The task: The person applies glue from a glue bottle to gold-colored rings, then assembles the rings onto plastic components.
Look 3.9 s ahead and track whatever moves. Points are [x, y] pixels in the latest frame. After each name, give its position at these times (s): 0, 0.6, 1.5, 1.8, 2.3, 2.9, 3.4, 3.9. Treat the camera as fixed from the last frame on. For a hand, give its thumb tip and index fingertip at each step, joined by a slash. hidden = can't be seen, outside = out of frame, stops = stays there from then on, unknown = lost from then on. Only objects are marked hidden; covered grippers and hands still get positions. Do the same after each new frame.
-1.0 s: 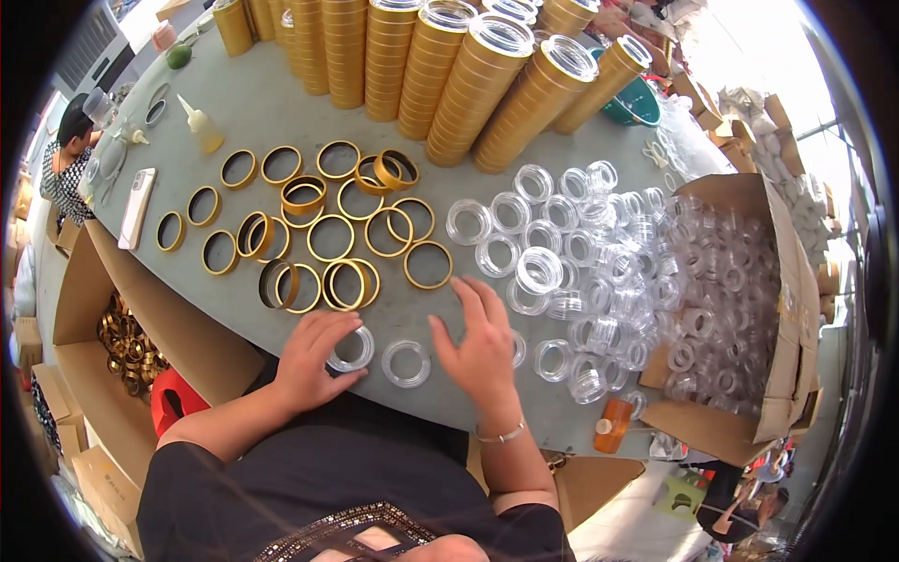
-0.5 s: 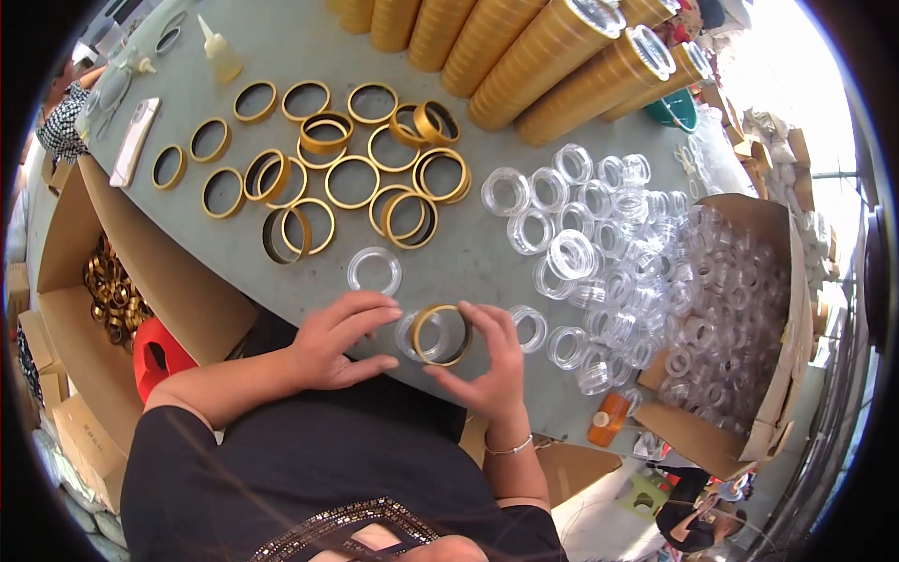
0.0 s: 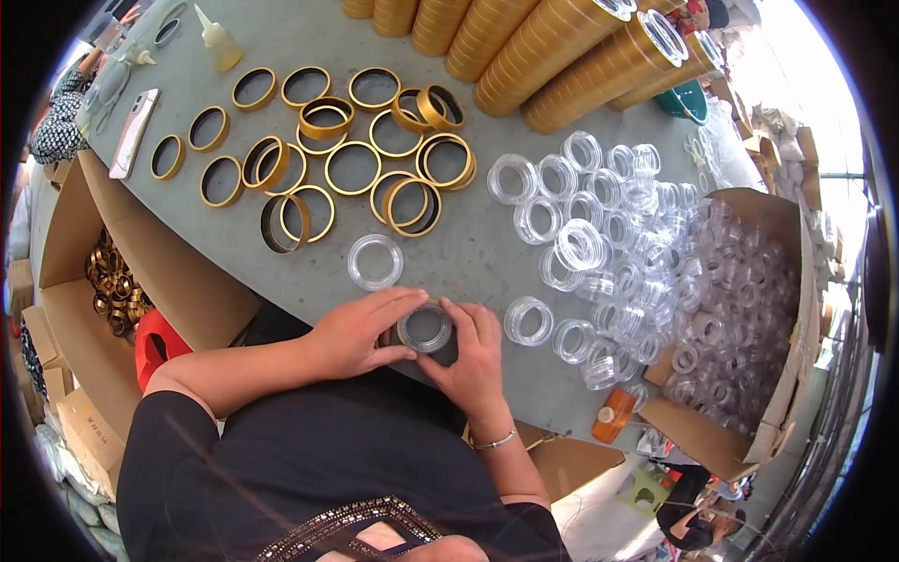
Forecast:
gold ring with dark inside: [284, 223] [284, 223] [429, 352] [457, 375] [424, 337] [420, 329] [425, 336] [418, 340]
clear plastic ring: [528, 320] [501, 321] [421, 340] [421, 340] [421, 340] [423, 331] [429, 334] [422, 338]
left hand: [409, 355]/[425, 296] [292, 252]/[250, 196] [405, 369]/[436, 308] [423, 397]/[454, 327] [406, 370]/[415, 291] [382, 317]/[385, 272] [415, 363]/[435, 303] [413, 363]/[429, 308]
right hand: [421, 352]/[447, 300] [479, 338]/[531, 305] [417, 379]/[457, 322] [440, 424]/[491, 337] [419, 358]/[442, 303] [406, 341]/[432, 296] [423, 362]/[455, 304] [447, 336]/[459, 275]

